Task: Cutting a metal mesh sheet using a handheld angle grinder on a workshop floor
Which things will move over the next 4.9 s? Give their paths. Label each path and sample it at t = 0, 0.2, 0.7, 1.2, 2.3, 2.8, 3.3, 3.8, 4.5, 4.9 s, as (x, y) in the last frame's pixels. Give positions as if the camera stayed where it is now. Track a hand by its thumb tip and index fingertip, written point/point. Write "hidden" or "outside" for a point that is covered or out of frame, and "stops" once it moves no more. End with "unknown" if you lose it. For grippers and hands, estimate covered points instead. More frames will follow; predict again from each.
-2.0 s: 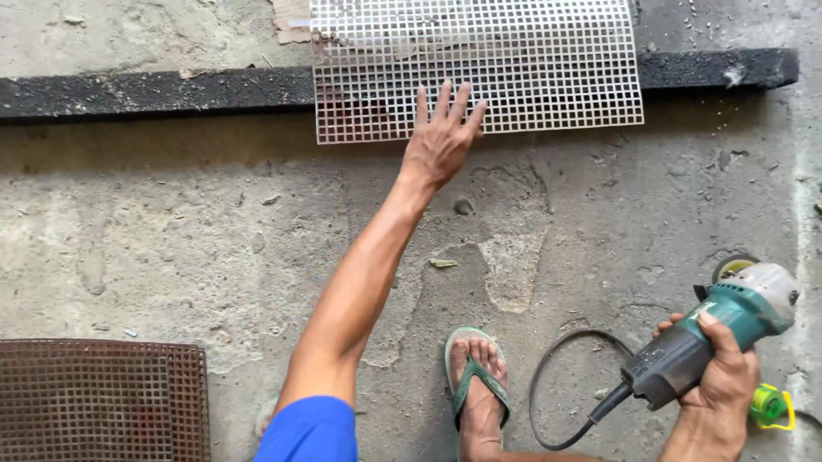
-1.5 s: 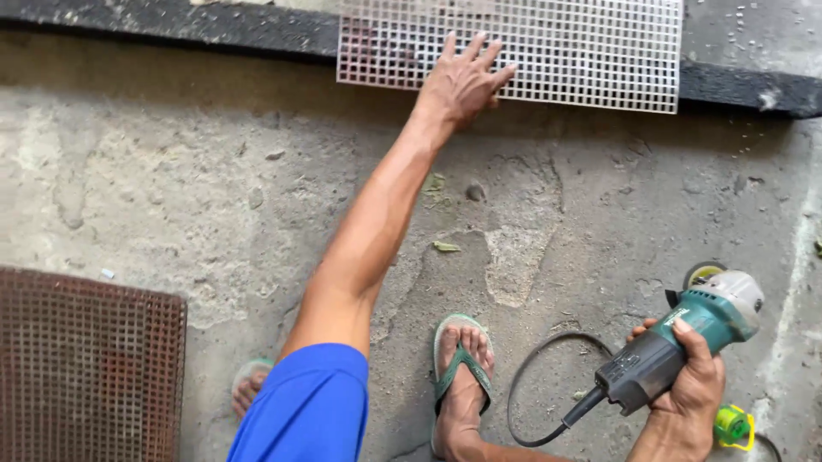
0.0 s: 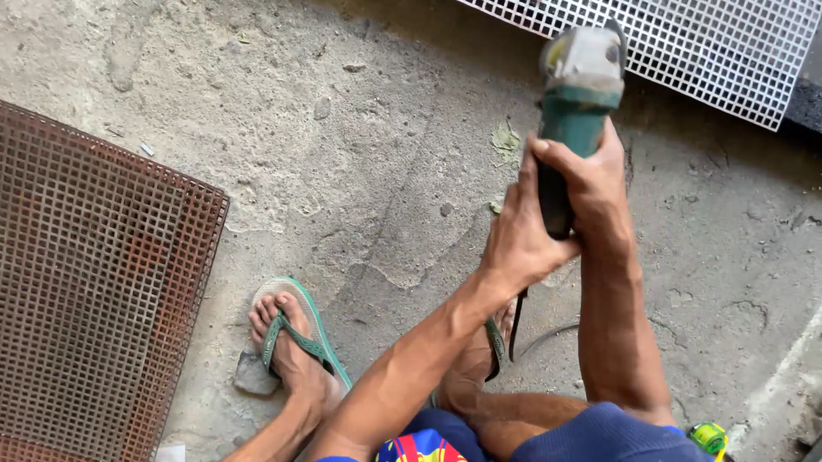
teal angle grinder: (574, 126) (532, 90) (485, 67) (528, 81) (747, 168) outside (557, 94) (506, 77) (667, 145) (759, 180)
left hand: (583, 237)/(532, 141) (561, 203)/(492, 114) (529, 172)/(458, 97) (564, 184)/(496, 108) (740, 259)/(703, 173) (783, 282)/(768, 200) (606, 190)/(532, 117) (562, 169)/(485, 109) (694, 236)/(626, 160) (767, 263)/(717, 183)
right hand: (520, 145)/(556, 129) (500, 114)/(522, 83) (454, 92)/(480, 59) (496, 105)/(521, 76) (712, 174)/(738, 159) (774, 188)/(807, 192) (507, 124)/(549, 94) (465, 106)/(507, 82) (616, 157)/(657, 146) (708, 180)/(744, 173)

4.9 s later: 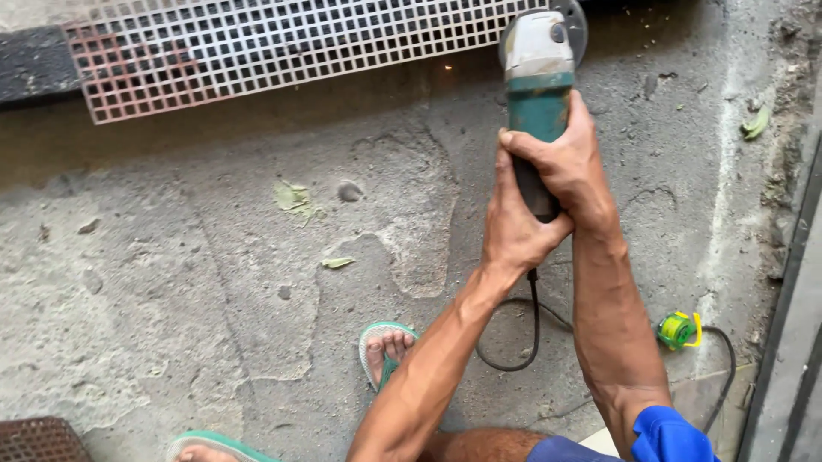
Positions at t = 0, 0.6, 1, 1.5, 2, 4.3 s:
teal angle grinder: (539, 113) (614, 185) (560, 250) (502, 284) (548, 287) (627, 288)
silver metal mesh sheet: (302, 41) (302, 41) (302, 41) (302, 41) (302, 41) (256, 266)
left hand: (577, 211)/(507, 132) (565, 295)/(564, 266) (510, 361)/(502, 337) (486, 393)/(473, 372) (531, 386)/(503, 361) (158, 283)/(157, 272)
right hand: (495, 136)/(531, 103) (594, 196)/(607, 168) (558, 252)/(553, 234) (524, 282)/(488, 241) (564, 288)/(531, 248) (655, 279)/(627, 233)

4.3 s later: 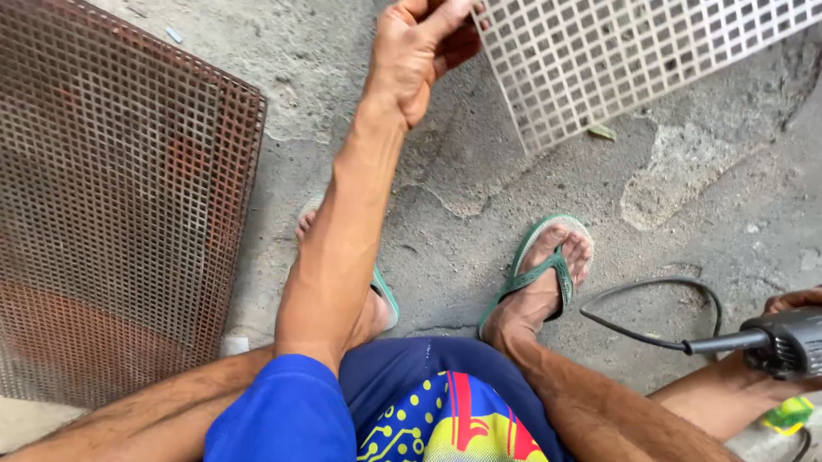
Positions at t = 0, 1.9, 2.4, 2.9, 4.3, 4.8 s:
silver metal mesh sheet: (636, 45) (770, 33) (770, 33) outside (781, 14) outside
left hand: (467, 7)/outside (641, 160)/(642, 141) (596, 77)/(608, 7) (634, 67)/(645, 56) (614, 65)/(602, 37) (627, 74)/(606, 40)

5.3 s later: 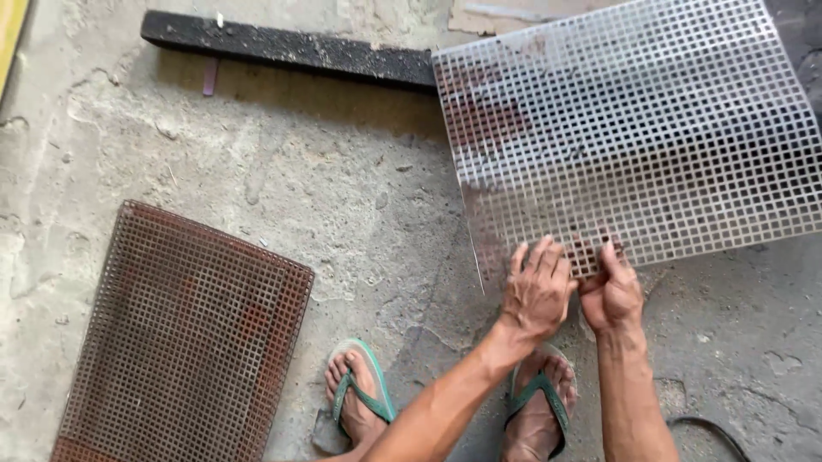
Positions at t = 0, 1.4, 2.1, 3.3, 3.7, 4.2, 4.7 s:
silver metal mesh sheet: (629, 135) outside (686, 260) (722, 226) (709, 223) (701, 220) (747, 229)
left hand: (582, 280)/(565, 264) (672, 312)/(737, 303) (557, 274)/(539, 216) (561, 261)/(553, 254) (560, 257)/(552, 253) (555, 249)/(551, 246) (535, 246)/(533, 245)
right hand: (614, 250)/(603, 244) (652, 344)/(603, 299) (621, 346)/(627, 326) (633, 347)/(634, 323) (635, 341)/(630, 319) (624, 338)/(616, 322) (632, 333)/(639, 319)

